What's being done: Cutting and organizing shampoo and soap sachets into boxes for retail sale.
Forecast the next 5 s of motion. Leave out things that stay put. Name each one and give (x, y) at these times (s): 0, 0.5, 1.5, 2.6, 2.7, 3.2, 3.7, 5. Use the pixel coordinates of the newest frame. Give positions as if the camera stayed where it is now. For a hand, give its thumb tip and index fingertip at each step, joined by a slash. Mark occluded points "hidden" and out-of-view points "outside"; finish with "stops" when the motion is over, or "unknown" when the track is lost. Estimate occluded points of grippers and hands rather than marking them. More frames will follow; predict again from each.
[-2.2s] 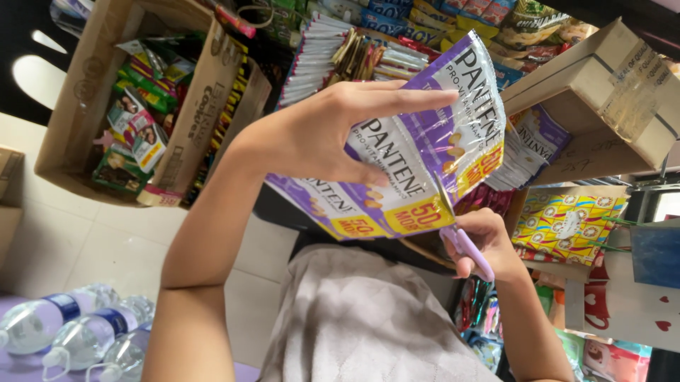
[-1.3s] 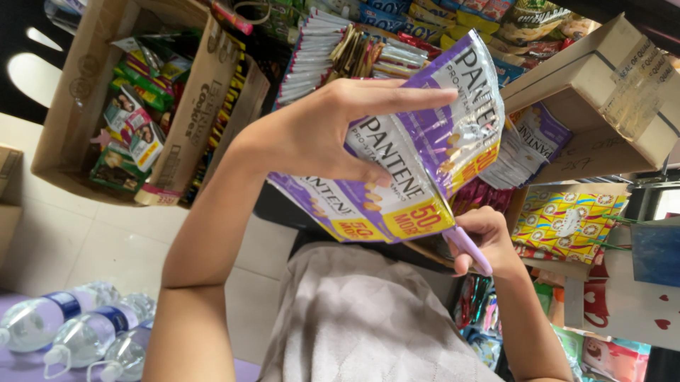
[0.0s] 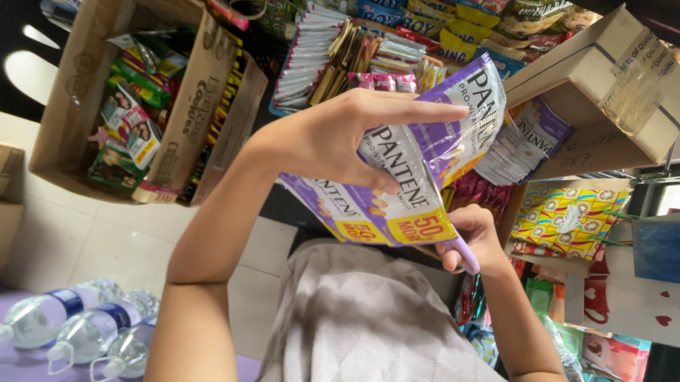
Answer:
purple-handled scissors: (450, 233) (447, 229) (450, 229) (440, 221) (455, 214) (453, 195) stops
strip of purple Pantene sachets: (393, 172) (396, 184) (393, 210) (391, 219) (383, 212) (382, 191) (410, 194) (425, 174)
single purple Pantene sachet: hidden hidden hidden hidden (455, 155) (440, 144) (543, 142) (542, 132)
left hand: (384, 197)/(458, 113) (390, 210)/(478, 135) (408, 217)/(473, 164) (405, 226)/(469, 178) (403, 202)/(451, 151) (403, 184)/(435, 141) (424, 200)/(466, 130) (421, 173)/(431, 141)
right hand: (449, 265)/(436, 241) (449, 268)/(440, 246) (460, 273)/(438, 245) (439, 254)/(444, 240) (454, 254)/(460, 241) (461, 202)/(472, 181) (550, 153)/(548, 157) (447, 192)/(442, 180)

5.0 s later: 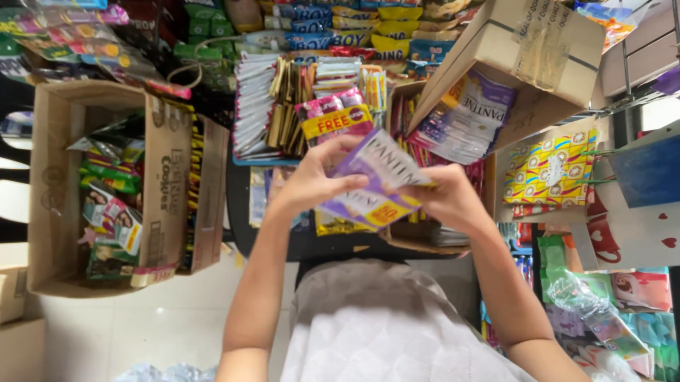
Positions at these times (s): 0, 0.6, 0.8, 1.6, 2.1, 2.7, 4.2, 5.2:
purple-handled scissors: (418, 189) (418, 189) (415, 183) (385, 231) (374, 223) (375, 219) (375, 223) (387, 215)
strip of purple Pantene sachets: (372, 183) (346, 153) (307, 159) (259, 125) (281, 133) (275, 133) (294, 147) (308, 164)
left hand: (365, 184)/(367, 149) (327, 164)/(307, 131) (297, 163)/(260, 118) (285, 169)/(202, 110) (310, 181)/(225, 116) (308, 179)/(217, 116) (331, 190)/(254, 123) (346, 204)/(273, 134)
right hand: (398, 193)/(391, 182) (432, 170)/(424, 165) (426, 201)/(433, 173) (397, 262)/(384, 240) (383, 261)/(375, 239) (379, 255)/(365, 226) (379, 256)/(369, 240) (383, 250)/(368, 224)

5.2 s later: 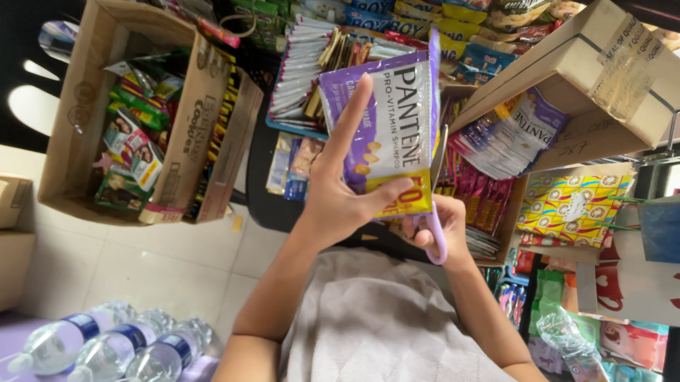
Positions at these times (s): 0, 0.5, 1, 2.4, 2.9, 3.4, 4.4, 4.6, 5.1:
purple-handled scissors: (431, 207) (432, 212) (429, 214) (422, 227) (426, 237) (431, 228) (431, 221) (429, 219) (433, 214)
strip of purple Pantene sachets: (385, 133) (392, 132) (397, 132) (387, 158) (391, 178) (389, 186) (386, 182) (383, 183) (389, 188)
left hand: (408, 182)/(362, 93) (409, 184)/(363, 94) (408, 187)/(360, 93) (365, 129)/(395, 85) (386, 162)/(393, 153) (392, 176)/(394, 161) (387, 183)/(387, 169) (385, 184)/(386, 167) (393, 197)/(391, 181)
right hand: (420, 240)/(405, 212) (419, 241)/(408, 212) (415, 240)/(407, 218) (413, 259)/(406, 243) (428, 277)/(407, 251) (431, 272)/(413, 231) (425, 264)/(423, 243) (420, 262)/(422, 245) (429, 262)/(424, 244)

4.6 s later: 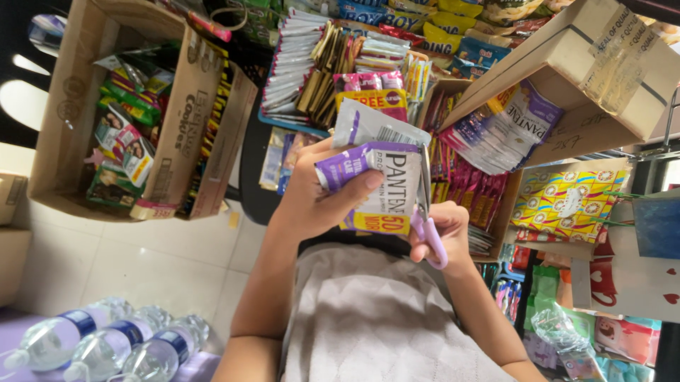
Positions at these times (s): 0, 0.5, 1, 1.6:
purple-handled scissors: (425, 215) (428, 210) (438, 172) (454, 171)
strip of purple Pantene sachets: (377, 178) (383, 183) (334, 165) (428, 198)
left hand: (380, 179)/(380, 162) (388, 192)/(385, 176) (316, 123)/(331, 139) (440, 171)/(460, 179)
right hand: (416, 259)/(418, 241) (425, 258)/(419, 240) (430, 187)/(448, 178) (450, 187)/(450, 179)

